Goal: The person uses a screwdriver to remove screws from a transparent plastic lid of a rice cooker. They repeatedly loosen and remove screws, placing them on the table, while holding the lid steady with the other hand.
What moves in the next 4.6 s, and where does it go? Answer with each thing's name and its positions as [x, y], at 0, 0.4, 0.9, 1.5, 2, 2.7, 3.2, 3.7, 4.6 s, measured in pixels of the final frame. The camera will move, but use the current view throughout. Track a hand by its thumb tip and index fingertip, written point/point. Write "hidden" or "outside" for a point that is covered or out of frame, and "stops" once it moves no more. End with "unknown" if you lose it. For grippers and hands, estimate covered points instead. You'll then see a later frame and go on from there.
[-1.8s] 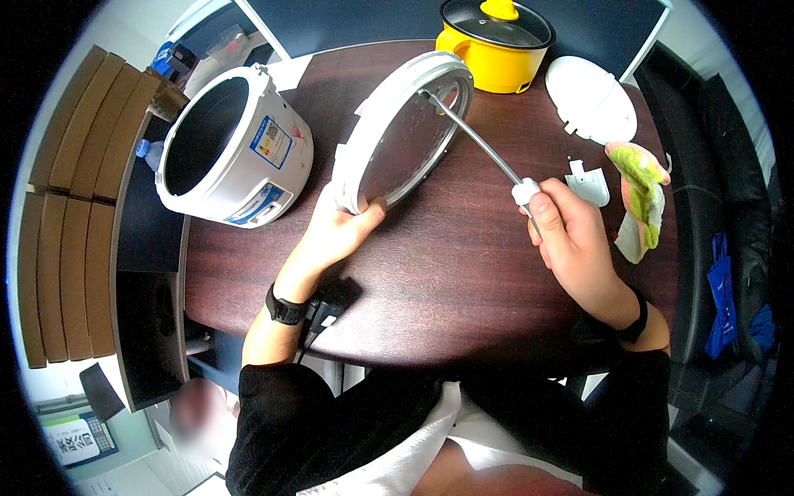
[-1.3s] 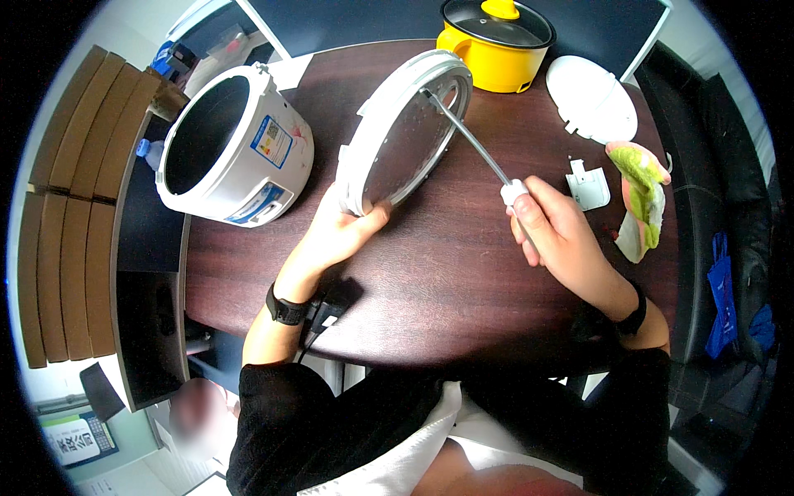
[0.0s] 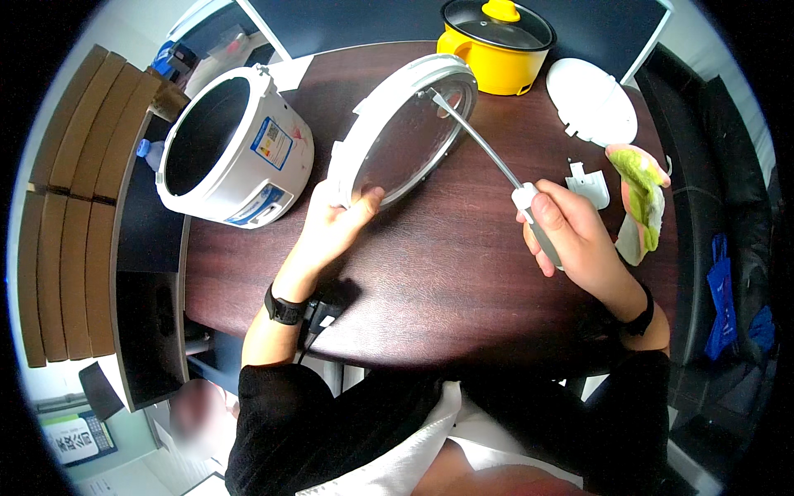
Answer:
screwdriver with grey and white handle: [514, 181] [510, 185] [519, 153] [512, 173] [504, 181] [503, 187] [517, 151] [509, 177] [537, 147]
left hand: [381, 193]/[374, 199] [380, 196]/[373, 202] [378, 201]/[374, 203] [356, 185]/[343, 148] [357, 183]/[337, 143] [365, 186]/[345, 149] [371, 190]/[353, 152] [367, 183]/[348, 145] [366, 182]/[349, 144]
right hand: [532, 194]/[525, 224] [530, 196]/[520, 225] [529, 184]/[544, 167] [532, 188]/[522, 211] [525, 207]/[506, 221] [522, 211]/[503, 229] [533, 187]/[544, 157] [535, 196]/[511, 211] [551, 181]/[559, 169]

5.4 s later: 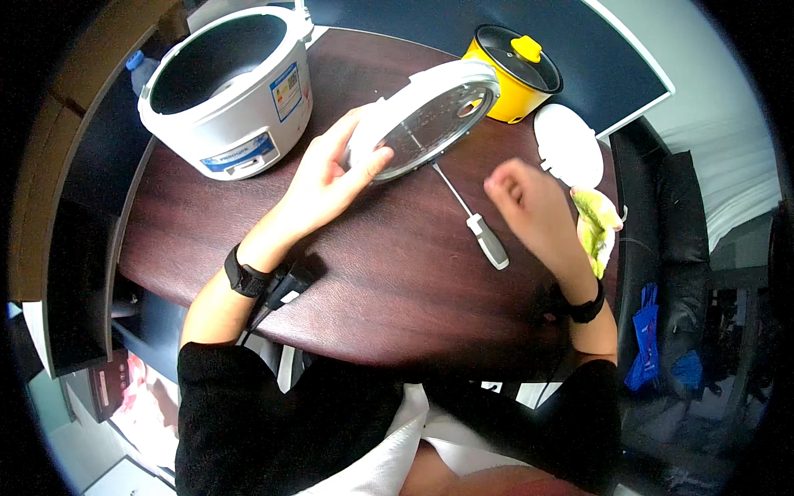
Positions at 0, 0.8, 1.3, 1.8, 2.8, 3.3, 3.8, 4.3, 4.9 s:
round white-rimmed rice cooker lid: [424, 120] [423, 127] [423, 125] [424, 125] [421, 125] [424, 124] [424, 120] [421, 118] [410, 109]
small metal screw: hidden [468, 99] [468, 95] [470, 94] [469, 93] [496, 92] [550, 173] [544, 186] [544, 186]
left hand: [388, 155]/[385, 113] [400, 162]/[404, 115] [400, 162]/[403, 118] [399, 162]/[403, 114] [400, 161]/[400, 118] [393, 157]/[395, 113] [385, 150]/[376, 103] [379, 152]/[370, 110] [365, 141]/[355, 113]
right hand: [489, 185]/[502, 185] [477, 102]/[488, 100] [478, 102]/[484, 103] [475, 99]/[485, 104] [470, 104]/[484, 98] [493, 101]/[510, 101] [548, 183]/[558, 186] [550, 186]/[555, 189] [477, 244]/[495, 231]

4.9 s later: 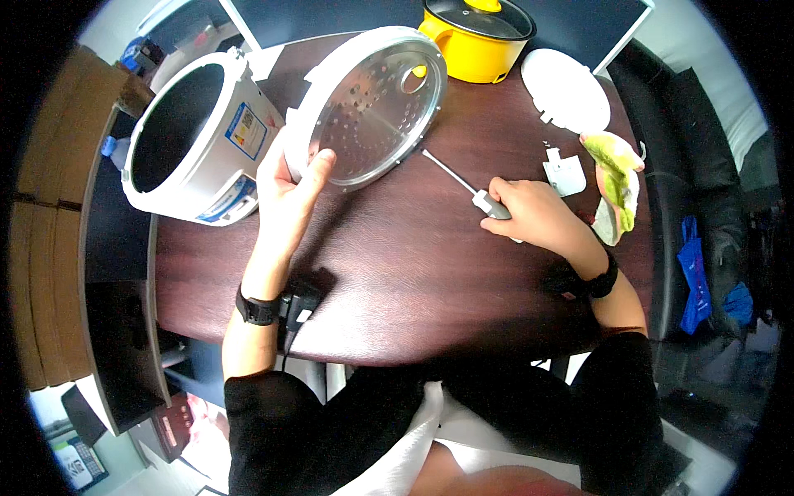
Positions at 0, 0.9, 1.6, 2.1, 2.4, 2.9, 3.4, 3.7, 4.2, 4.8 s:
round white-rimmed rice cooker lid: [368, 108] [365, 115] [386, 108] [386, 119] [368, 108] [368, 108] [365, 111] [369, 114] [369, 112] [362, 118]
screwdriver with grey and white handle: [476, 193] [495, 108] [485, 99] [493, 87] [475, 102] [464, 125] [471, 123] [488, 118] [486, 118] [488, 111]
small metal screw: hidden hidden hidden [402, 88] [376, 56] [389, 53] [386, 55] [392, 56] [397, 52] [393, 61]
left hand: [332, 156]/[317, 130] [327, 154]/[323, 144] [356, 179]/[353, 159] [348, 171]/[340, 145] [342, 168]/[337, 155] [343, 167]/[339, 158] [340, 177]/[340, 171] [345, 178]/[344, 173] [345, 176]/[346, 165] [332, 185]/[336, 170]
right hand: [489, 222]/[504, 203] [472, 120]/[463, 112] [462, 113]/[458, 116] [471, 104]/[467, 90] [472, 127]/[459, 107] [472, 151]/[455, 140] [477, 152]/[470, 138] [491, 147]/[493, 120] [499, 143]/[486, 148] [499, 132]/[493, 134]

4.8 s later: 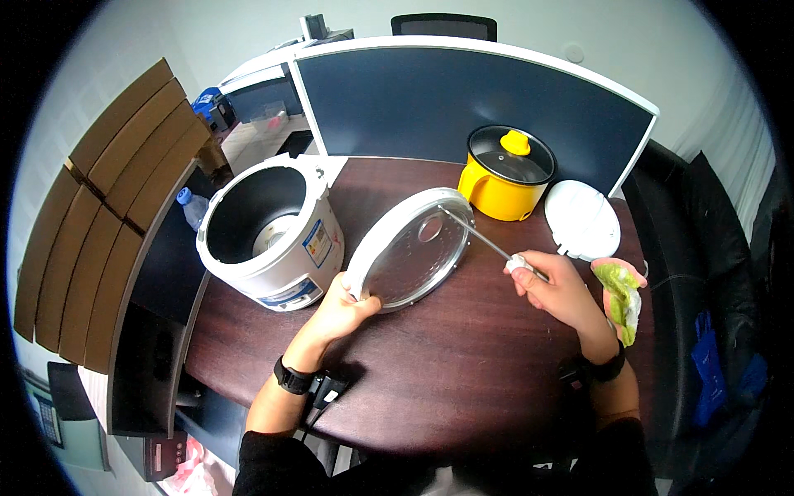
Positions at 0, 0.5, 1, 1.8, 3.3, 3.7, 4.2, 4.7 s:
screwdriver with grey and white handle: [507, 257] [497, 268] [485, 279] [484, 275] [491, 275] [500, 267] [484, 287] [497, 277]
left hand: [378, 301]/[383, 289] [392, 290]/[386, 276] [381, 302]/[384, 299] [378, 300]/[376, 251] [379, 304]/[370, 308] [379, 303]/[371, 306] stops
right hand: [514, 273]/[511, 274] [515, 273]/[499, 300] [505, 278]/[480, 312] [503, 272]/[480, 309] [505, 274]/[486, 309] [502, 280]/[510, 279] [503, 281]/[483, 322] [505, 283]/[501, 303]

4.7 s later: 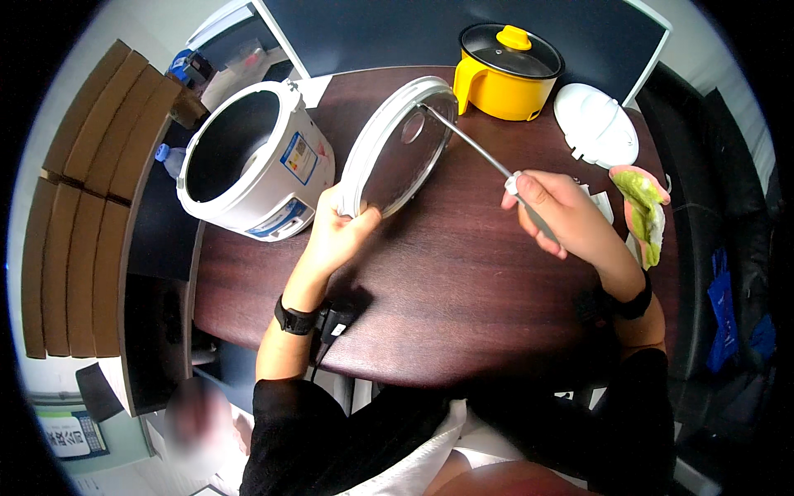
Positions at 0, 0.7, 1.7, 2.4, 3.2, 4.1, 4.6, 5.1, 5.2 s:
round white-rimmed rice cooker lid: [397, 148] [398, 149] [397, 147] [397, 148] [396, 149] [388, 146] [386, 149] [384, 152] [380, 153]
screwdriver with grey and white handle: [507, 174] [512, 166] [500, 181] [505, 179] [505, 178] [528, 208] [519, 209] [517, 206] [517, 200]
left hand: [375, 212]/[366, 213] [375, 213]/[363, 216] [377, 213]/[369, 213] [375, 212]/[367, 213] [374, 212]/[360, 219] [376, 191]/[369, 191] [366, 178]/[358, 152] [361, 176]/[345, 150] [360, 177]/[344, 151]
right hand: [518, 180]/[514, 205] [518, 176]/[523, 192] [517, 174]/[508, 224] [522, 171]/[509, 220] [518, 176]/[510, 214] [529, 223]/[548, 211] [522, 223]/[540, 216] [519, 219]/[536, 208] [520, 214]/[538, 203]

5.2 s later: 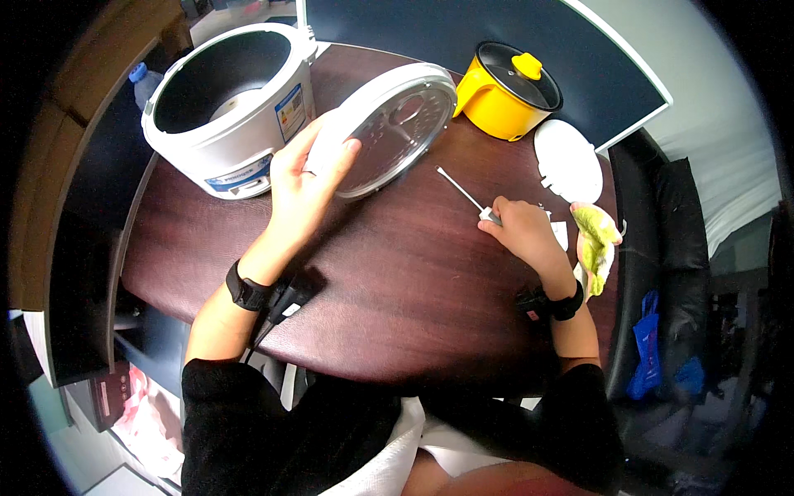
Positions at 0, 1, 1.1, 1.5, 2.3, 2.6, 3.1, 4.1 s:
round white-rimmed rice cooker lid: [385, 130] [384, 136] [385, 136] [386, 137] [388, 136] [387, 135] [395, 150] [399, 150]
small metal screw: hidden [436, 89] [434, 89] [440, 87] [442, 89] [438, 92] [450, 104] [453, 109]
left hand: [358, 148]/[345, 117] [370, 153]/[363, 121] [369, 153]/[362, 121] [370, 151]/[363, 121] [371, 151]/[366, 122] [370, 151]/[363, 123] [372, 160]/[366, 132] [374, 165]/[364, 134]
right hand: [484, 225]/[502, 218] [437, 95]/[445, 95] [436, 95]/[445, 93] [441, 94]/[448, 96] [441, 98]/[454, 98] [437, 100]/[452, 98] [450, 112]/[462, 116] [451, 120]/[469, 124]

